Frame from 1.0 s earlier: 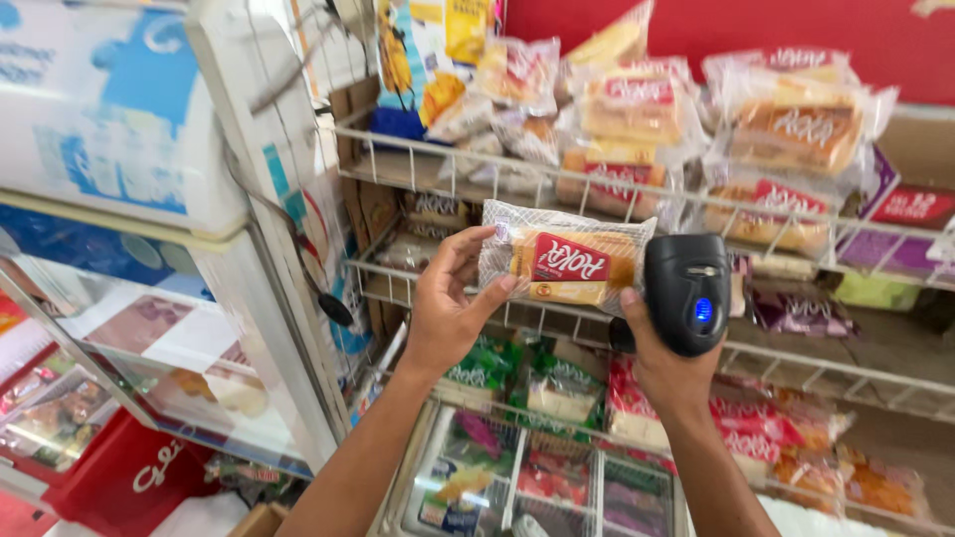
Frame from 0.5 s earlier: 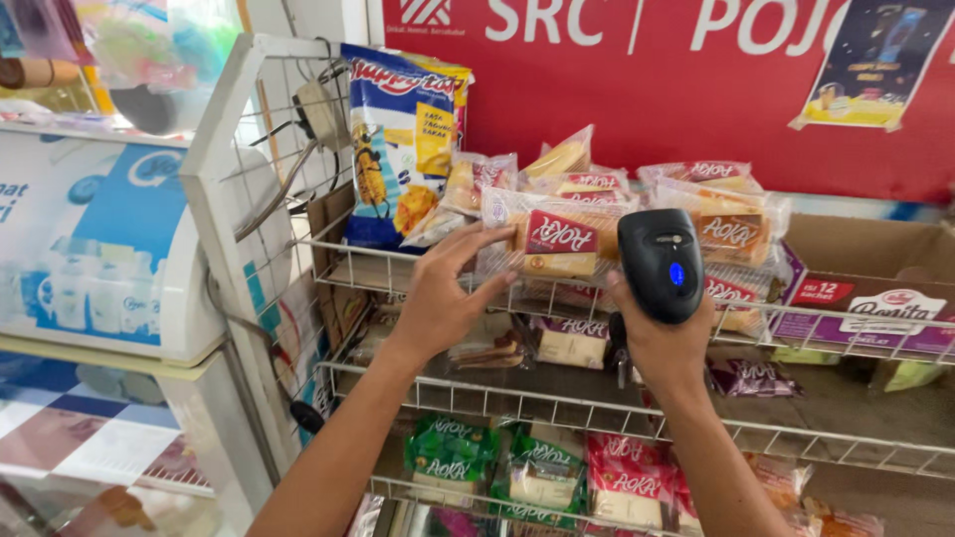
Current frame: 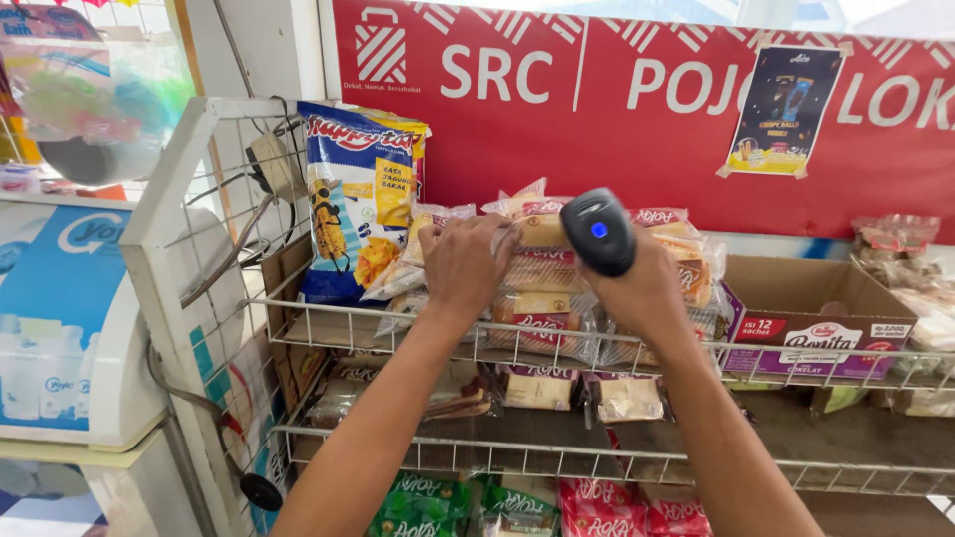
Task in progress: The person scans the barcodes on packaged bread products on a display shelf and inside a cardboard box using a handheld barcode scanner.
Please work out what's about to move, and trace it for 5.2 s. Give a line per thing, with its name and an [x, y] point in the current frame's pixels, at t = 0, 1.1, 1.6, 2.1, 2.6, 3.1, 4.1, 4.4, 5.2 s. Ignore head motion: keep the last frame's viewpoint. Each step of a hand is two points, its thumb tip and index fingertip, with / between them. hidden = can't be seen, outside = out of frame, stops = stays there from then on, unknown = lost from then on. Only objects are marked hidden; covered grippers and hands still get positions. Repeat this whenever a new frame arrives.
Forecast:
black handheld barcode scanner: [598, 233] [546, 319] outside outside outside outside outside outside outside
clear Aoka bread pack with red label: [539, 233] [536, 205] hidden hidden hidden hidden hidden hidden hidden
left hand: [516, 236]/[506, 226] [499, 331]/[502, 312] outside outside outside outside outside outside outside
right hand: [579, 262]/[597, 240] [535, 343]/[557, 293] outside outside outside outside outside outside outside

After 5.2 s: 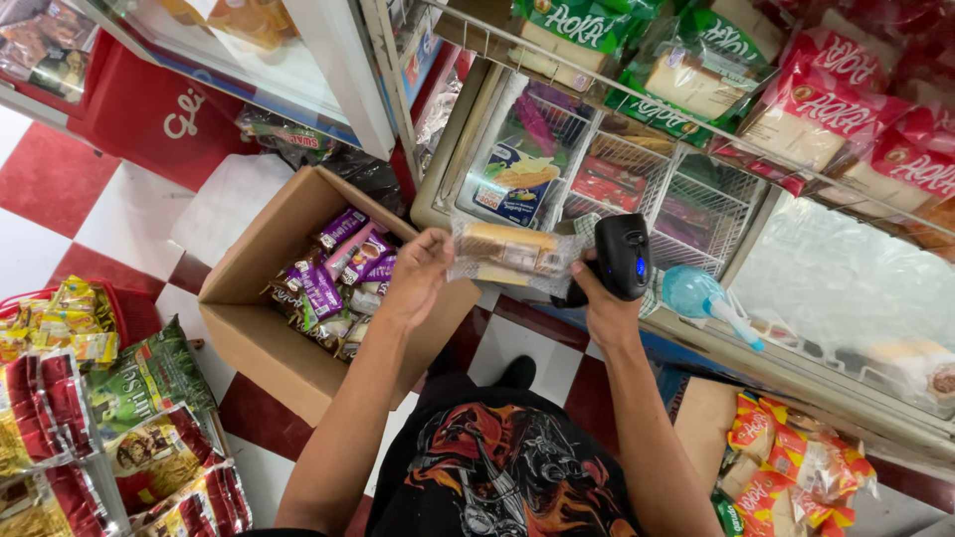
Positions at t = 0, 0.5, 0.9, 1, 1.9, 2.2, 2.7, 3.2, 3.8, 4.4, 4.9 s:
black handheld barcode scanner: [621, 257] [613, 257] [618, 258] [628, 259] [630, 249] [624, 263] [592, 301] [602, 302] [691, 266] outside outside
clear Aoka bread pack with red label: [512, 254] [507, 257] [518, 261] [519, 260] [561, 292] [544, 282] [545, 265] [552, 269] [602, 255] [788, 128] hidden
left hand: [449, 243]/[447, 243] [448, 237]/[454, 239] [466, 249]/[461, 248] [461, 241]/[459, 244] [575, 274]/[566, 262] [560, 247]/[549, 258] [558, 237]/[551, 246] [570, 242]/[560, 247] [566, 194]/[567, 222] [726, 126]/[707, 5] unknown
right hand: [576, 268]/[591, 253] [570, 272]/[584, 256] [579, 271]/[593, 256] [583, 270]/[601, 255] [593, 278]/[602, 260] [607, 286]/[629, 266] [593, 329]/[606, 308] [590, 323]/[611, 308] [662, 271]/[669, 241] [862, 188]/[925, 171] outside

